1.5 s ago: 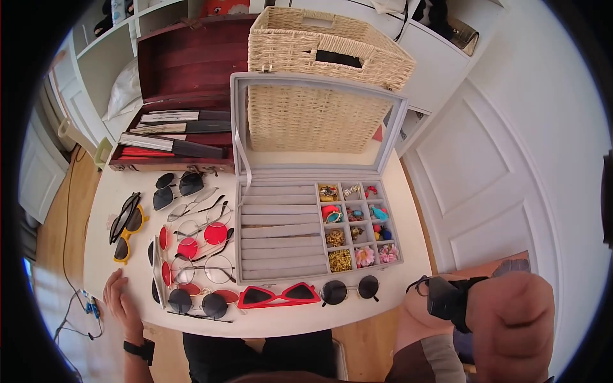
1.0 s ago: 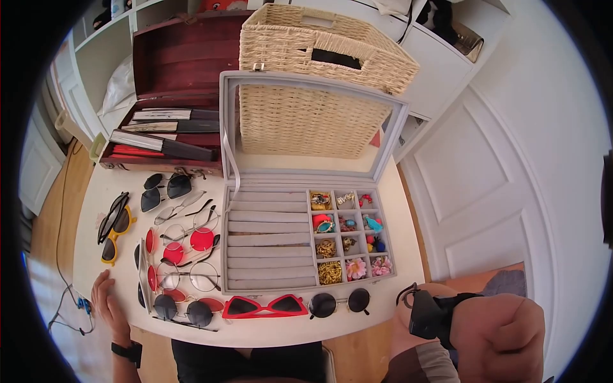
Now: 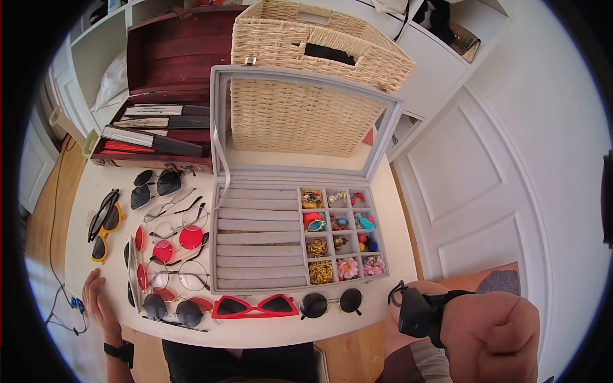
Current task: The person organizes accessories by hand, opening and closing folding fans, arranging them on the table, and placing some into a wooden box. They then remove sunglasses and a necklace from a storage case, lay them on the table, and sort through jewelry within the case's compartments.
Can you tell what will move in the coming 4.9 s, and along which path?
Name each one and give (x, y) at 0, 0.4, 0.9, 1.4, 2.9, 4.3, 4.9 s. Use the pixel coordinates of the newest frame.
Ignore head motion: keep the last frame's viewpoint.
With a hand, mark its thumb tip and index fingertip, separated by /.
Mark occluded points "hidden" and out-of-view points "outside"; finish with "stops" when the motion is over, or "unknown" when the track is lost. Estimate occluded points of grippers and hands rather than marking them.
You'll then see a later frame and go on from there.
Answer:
left hand: (99, 293)/(100, 281) (99, 294)/(100, 282) (99, 294)/(100, 282) (99, 293)/(100, 281) (100, 295)/(102, 284) (99, 293)/(90, 278) (110, 275)/(94, 249)
right hand: outside outside outside (388, 381)/outside outside (393, 277)/(391, 274) (394, 278)/(392, 276)

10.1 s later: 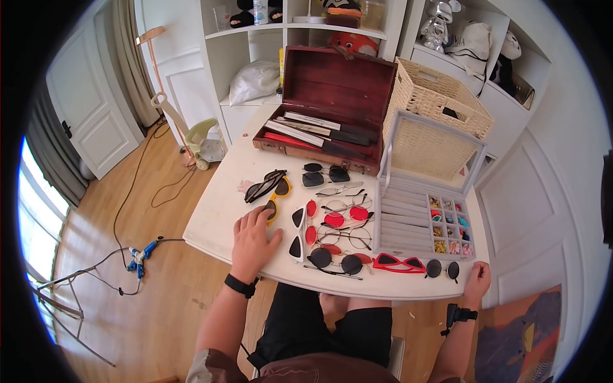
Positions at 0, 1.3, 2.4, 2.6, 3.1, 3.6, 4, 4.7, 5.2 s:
black plastic-framed sunglasses: (265, 186) (265, 186) (265, 186) (265, 186) (265, 186) (265, 186) (265, 186) (266, 183) (241, 178)
left hand: (278, 232)/(270, 211) (278, 233)/(270, 211) (276, 232)/(270, 211) (276, 232)/(270, 210) (277, 230)/(268, 208) (270, 228)/(259, 205) (259, 187)/(253, 170) (259, 198)/(254, 188) (238, 193)/(231, 186)

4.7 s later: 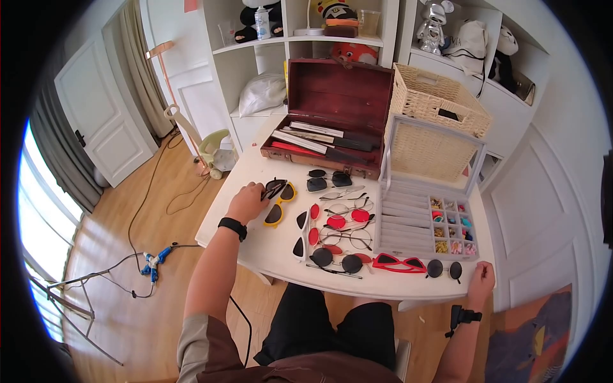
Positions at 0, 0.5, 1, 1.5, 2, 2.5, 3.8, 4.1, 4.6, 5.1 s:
black plastic-framed sunglasses: (273, 189) (248, 183) (263, 194) (278, 181) (268, 194) (268, 199) (264, 204) stops
yellow-framed sunglasses: (280, 203) (280, 203) (280, 203) (280, 203) (280, 203) (280, 203) (284, 205) (270, 199) (363, 257) (373, 286)
left hand: (266, 202)/(262, 194) (246, 198)/(239, 191) (258, 206)/(253, 199) (270, 191)/(265, 186) (263, 205)/(256, 199) (261, 207)/(255, 195) (278, 222)/(275, 201) (267, 220)/(261, 199) (341, 281)/(353, 253) (354, 310)/(364, 281)
right hand: (481, 265)/(479, 266) (481, 264)/(480, 265) (481, 266)/(479, 266) (481, 266)/(479, 266) (481, 266)/(480, 266) (481, 266)/(480, 267) (481, 266)/(480, 266) (481, 266)/(480, 266) (457, 284)/(461, 277) (376, 294)/(375, 291)

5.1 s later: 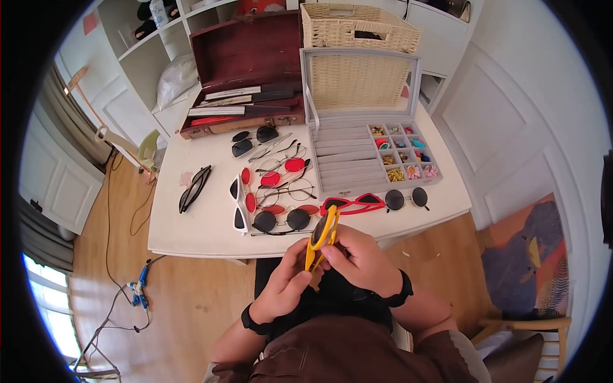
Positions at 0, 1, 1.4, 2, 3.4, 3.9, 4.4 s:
yellow-framed sunglasses: (322, 239) (310, 283) (310, 281) (304, 274) (310, 275) (317, 274) (299, 277)
left hand: (309, 272)/(312, 237) (293, 280)/(297, 267) (296, 281)/(298, 271) (276, 269)/(276, 262) (265, 262)/(269, 254) (287, 277)/(295, 269) (274, 274)/(280, 262)
right hand: (325, 248)/(325, 245) (320, 283)/(323, 276) (326, 280)/(325, 272) (348, 265)/(340, 264) (353, 263)/(345, 255) (342, 265)/(331, 251) (321, 276)/(316, 268)

